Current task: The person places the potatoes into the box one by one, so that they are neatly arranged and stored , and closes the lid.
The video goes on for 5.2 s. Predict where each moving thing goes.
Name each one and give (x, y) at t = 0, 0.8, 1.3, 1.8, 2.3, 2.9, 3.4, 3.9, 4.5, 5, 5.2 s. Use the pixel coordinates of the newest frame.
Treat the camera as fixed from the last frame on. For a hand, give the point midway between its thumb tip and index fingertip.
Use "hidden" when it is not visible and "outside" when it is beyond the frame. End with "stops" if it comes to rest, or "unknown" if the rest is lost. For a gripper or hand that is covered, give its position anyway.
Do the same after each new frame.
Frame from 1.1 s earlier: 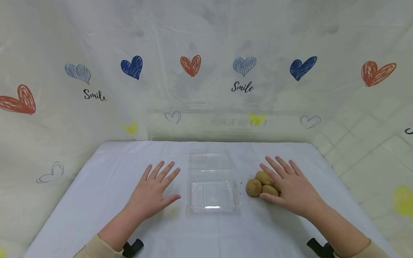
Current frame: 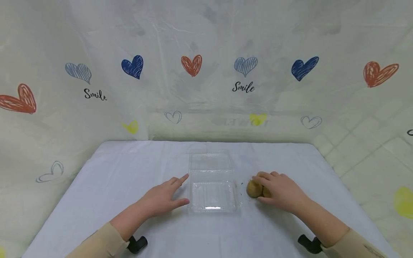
round potato: (254, 188) (254, 189) (254, 189) (255, 187) (253, 178) (230, 179) (220, 189) (217, 191) (215, 191) (208, 188) (205, 188)
right hand: (262, 190) (259, 191) (259, 190) (260, 188) (257, 180) (235, 181) (223, 191) (221, 192) (220, 191) (213, 190) (211, 189)

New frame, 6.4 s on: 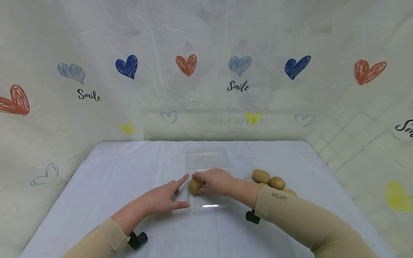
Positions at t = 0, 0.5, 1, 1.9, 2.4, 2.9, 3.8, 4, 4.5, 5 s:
long potato: (289, 193) (289, 193) (289, 193) (289, 193) (289, 193) (289, 193) (287, 197) (286, 199) stops
right hand: (202, 187) (205, 183) (212, 176) (257, 173) (276, 176) (290, 188) (291, 199) (291, 201) stops

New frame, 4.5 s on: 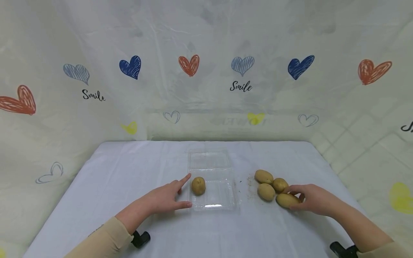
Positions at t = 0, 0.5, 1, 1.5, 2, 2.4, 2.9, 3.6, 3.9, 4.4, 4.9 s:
long potato: (288, 201) (289, 201) (290, 203) (284, 192) (258, 185) (232, 184) (217, 193) (213, 198) (211, 199) (204, 199) (203, 199)
right hand: (293, 204) (294, 203) (297, 205) (288, 194) (262, 186) (236, 187) (220, 195) (218, 199) (217, 199) (212, 201) (212, 201)

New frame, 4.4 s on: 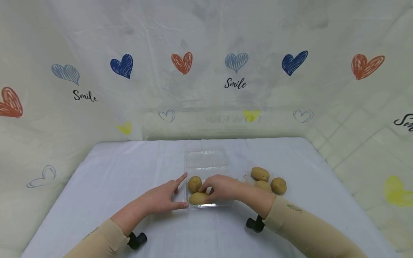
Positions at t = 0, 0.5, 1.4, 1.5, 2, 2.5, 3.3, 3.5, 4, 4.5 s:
right hand: (208, 200) (208, 200) (233, 179) (238, 179) (263, 184) (267, 189) (267, 191) (266, 192) (266, 193) (263, 190)

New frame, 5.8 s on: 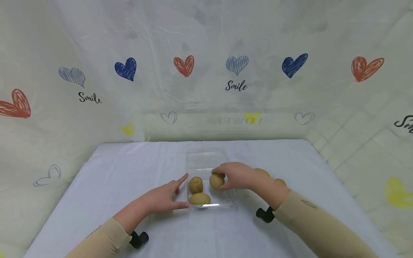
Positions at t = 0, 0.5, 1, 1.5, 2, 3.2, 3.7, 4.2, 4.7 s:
right hand: (222, 183) (218, 188) (215, 188) (216, 187) (218, 182) (257, 171) (262, 172) (262, 174) (261, 175)

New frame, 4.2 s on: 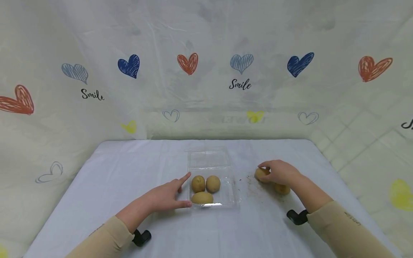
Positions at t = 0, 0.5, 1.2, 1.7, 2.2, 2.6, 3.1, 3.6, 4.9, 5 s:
oblong potato: (263, 174) (262, 174) (257, 171) (243, 172) (230, 182) (224, 189) (221, 196) stops
right hand: (266, 174) (264, 175) (260, 172) (245, 175) (233, 184) (229, 192) (227, 199) (227, 201) (238, 189) (240, 188)

